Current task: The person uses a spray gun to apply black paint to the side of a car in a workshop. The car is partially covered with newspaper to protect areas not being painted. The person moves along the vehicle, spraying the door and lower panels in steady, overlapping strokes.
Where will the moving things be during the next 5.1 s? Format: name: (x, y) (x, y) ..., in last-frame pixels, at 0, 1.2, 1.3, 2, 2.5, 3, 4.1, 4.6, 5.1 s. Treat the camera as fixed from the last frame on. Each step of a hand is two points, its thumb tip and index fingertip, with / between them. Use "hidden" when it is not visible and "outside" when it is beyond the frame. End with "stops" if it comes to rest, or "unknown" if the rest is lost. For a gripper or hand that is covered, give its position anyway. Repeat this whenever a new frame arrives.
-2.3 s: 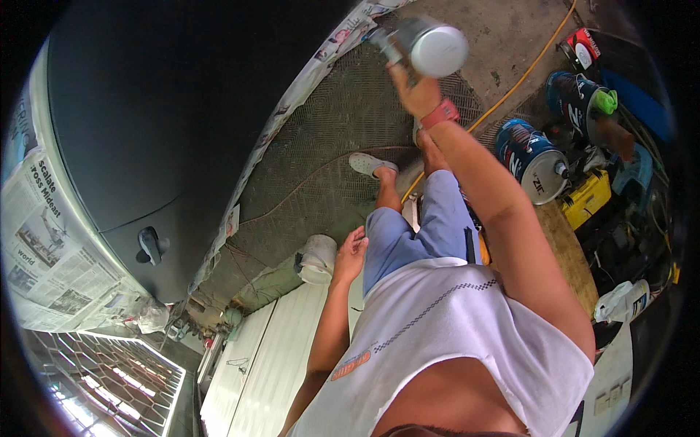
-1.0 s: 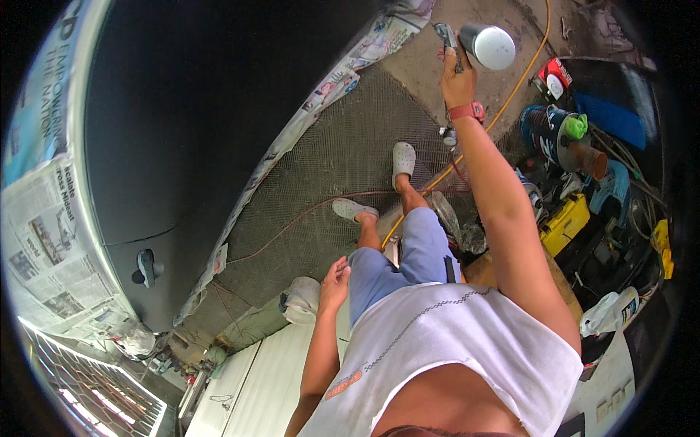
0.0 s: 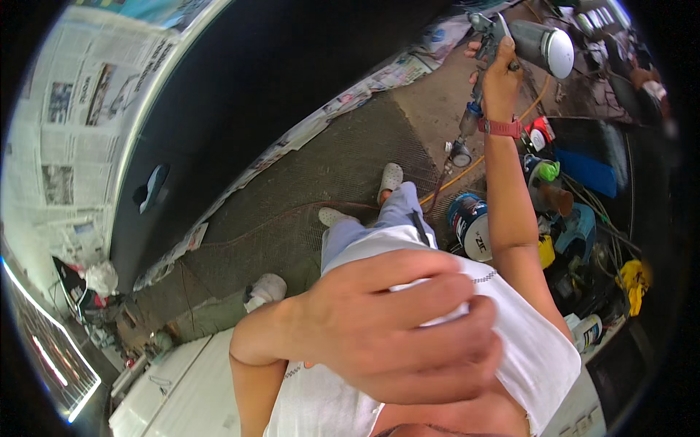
metal spray gun with paint cup: (514, 46) (488, 18) (431, 27) (185, 203) (259, 208) (270, 192) (183, 254) (242, 216) (264, 202)
red air hose: (317, 204) (277, 221) (261, 233) (211, 290) (245, 251) (228, 243) (221, 248) (228, 242) (230, 242)
left hand: (473, 347)/(480, 343) (326, 288)/(325, 289) (319, 280)/(317, 281) (302, 305)/(304, 304) (273, 310)/(275, 308) (236, 314)/(236, 311) (237, 328)/(239, 326) (229, 311)/(229, 307) (233, 308)/(234, 304)
right hand: (504, 39)/(476, 41) (484, 15)/(462, 19) (431, 24)/(406, 31) (187, 214)/(197, 211) (253, 222)/(256, 216) (258, 196)/(265, 197) (182, 265)/(187, 258) (234, 223)/(240, 219) (252, 202)/(258, 200)

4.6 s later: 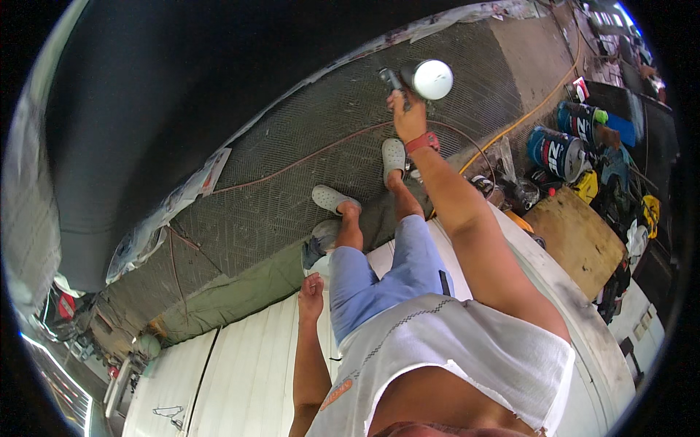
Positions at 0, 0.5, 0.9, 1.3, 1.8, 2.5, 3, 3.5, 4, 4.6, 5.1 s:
metal spray gun with paint cup: (416, 80) (506, 54) (319, 131) (210, 197) (447, 76) (541, 50) (192, 206) (296, 105) (625, 56) (513, 11) (97, 258)
red air hose: (355, 134) (371, 130) (287, 179) (319, 174) (327, 179) (354, 184) (231, 271) (269, 266) (382, 184) (314, 289) (215, 342)
left hand: (321, 281)/(317, 274) (342, 271)/(337, 264) (325, 289)/(321, 283) (317, 306)/(314, 302) (330, 278)/(325, 274) (331, 279)/(327, 274) (313, 295)/(310, 292) (315, 287)/(314, 284) (313, 259)/(311, 255) (313, 275)/(311, 272) (297, 286)/(298, 283)
right hand: (394, 92)/(395, 90) (482, 50)/(470, 55) (306, 156)/(306, 146) (213, 224)/(213, 207) (424, 99)/(414, 105) (521, 53)/(493, 64) (196, 243)/(194, 217) (283, 155)/(282, 159) (619, 52)/(587, 49) (490, 44)/(420, 77) (108, 298)/(120, 271)

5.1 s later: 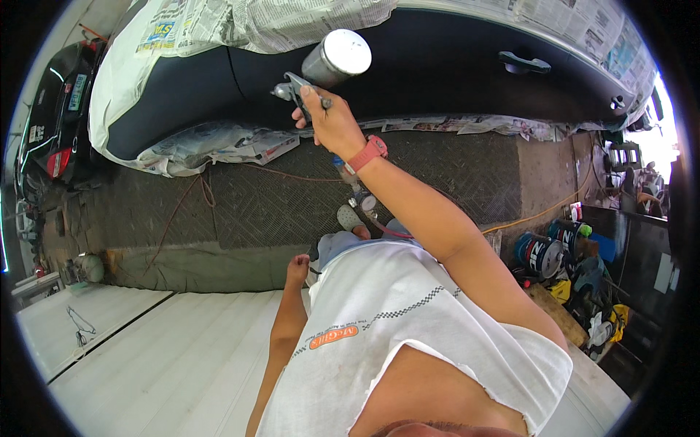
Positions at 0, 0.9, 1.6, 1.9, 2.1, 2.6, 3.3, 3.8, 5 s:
metal spray gun with paint cup: (322, 72) (588, 111) (527, 136) (472, 129) (421, 125) (279, 116) (261, 98) (153, 134) (193, 169)
red air hose: (312, 179) (444, 180) (439, 175) (388, 178) (357, 180) (244, 186) (208, 182) (150, 181) (218, 193)
left hand: (308, 255)/(307, 256) (328, 240)/(325, 240) (259, 110)/(235, 92) unknown
right hand: (307, 88)/(298, 95) (585, 105)/(566, 106) (519, 140)/(505, 140) (460, 138)/(448, 141) (411, 142)/(404, 124) (269, 138)/(269, 125) (248, 111)/(257, 116) (147, 144)/(155, 151) (184, 181)/(190, 182)

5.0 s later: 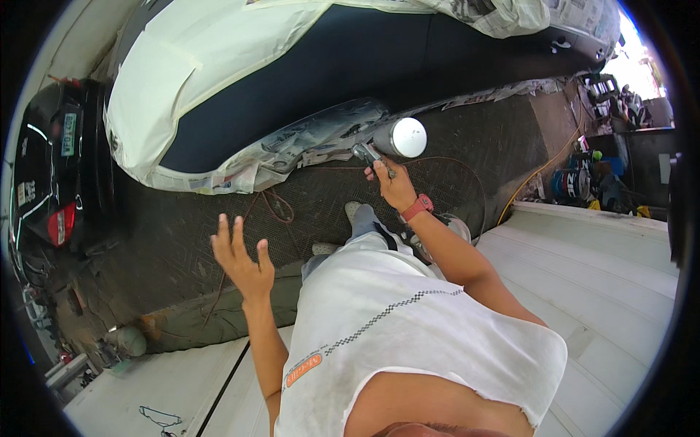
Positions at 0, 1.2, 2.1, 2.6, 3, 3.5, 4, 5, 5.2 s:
metal spray gun with paint cup: (389, 143) (181, 255) (113, 316) (87, 280) (85, 257) (167, 260) (285, 329) (382, 281) (392, 238)
red air hose: (448, 160) (175, 303) (231, 250) (271, 303) (223, 293) (263, 281) (308, 299) (357, 196) (356, 195)
left hand: (263, 245)/(239, 224) (206, 286)/(217, 260) (119, 325)/(126, 318) (88, 288)/(97, 281) (84, 262)/(93, 263) (163, 267)/(174, 276) (260, 330)/(273, 326) (260, 252)/(260, 245) (308, 242)/(312, 230)
right hand: (380, 159)/(372, 164) (213, 277)/(195, 261) (199, 306)/(199, 286) (273, 306)/(283, 310) (230, 318)/(236, 317) (189, 308)/(199, 294) (263, 331)/(276, 324) (368, 278)/(378, 277) (379, 241)/(386, 239)

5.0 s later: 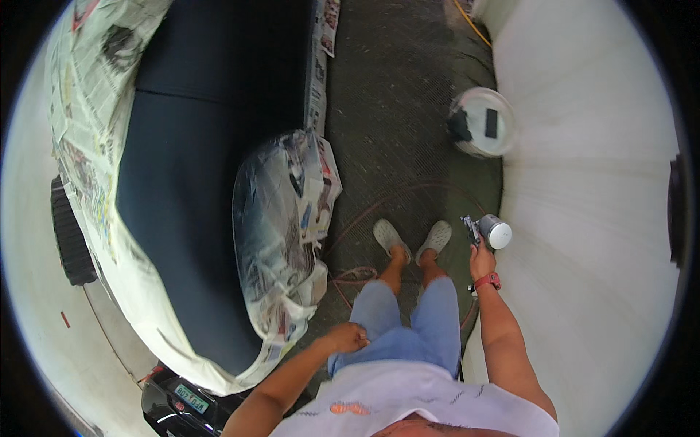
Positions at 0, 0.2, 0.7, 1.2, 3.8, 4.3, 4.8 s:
metal spray gun with paint cup: (487, 232) (450, 179) (437, 153) (440, 153) hidden outside outside
red air hose: (377, 204) (383, 197) (376, 204) (387, 194) hidden hidden hidden
left hand: (365, 346)/(361, 339) (391, 290)/(383, 276) (391, 261)/(382, 250) (399, 276)/(390, 263) unknown
right hand: (473, 246)/(480, 234) (446, 199)/(448, 188) (436, 169)/(438, 161) (440, 208)/(450, 201) outside outside unknown

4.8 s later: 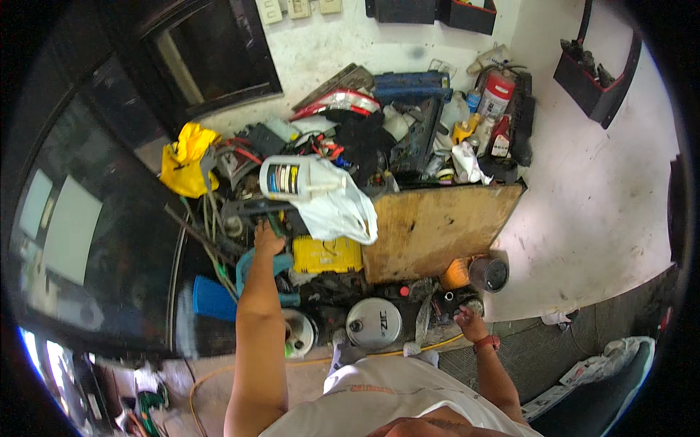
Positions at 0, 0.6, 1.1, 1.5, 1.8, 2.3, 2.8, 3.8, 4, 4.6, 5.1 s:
left hand: (284, 237)/(264, 217) (300, 237)/(271, 206) (303, 243)/(278, 214) (303, 240)/(275, 211) (293, 237)/(273, 211) (309, 222)/(291, 205) (281, 224)/(266, 215) (313, 23)/(310, 11) (310, 13)/(309, 7) unknown
right hand: (456, 318)/(462, 309) (336, 63)/(348, 31) (319, 22)/outside (315, 27)/(336, 3) (318, 171)/(321, 145) (363, 408)/(359, 415) (450, 402)/(446, 408) outside outside (340, 433)/outside (350, 415)/(352, 422)

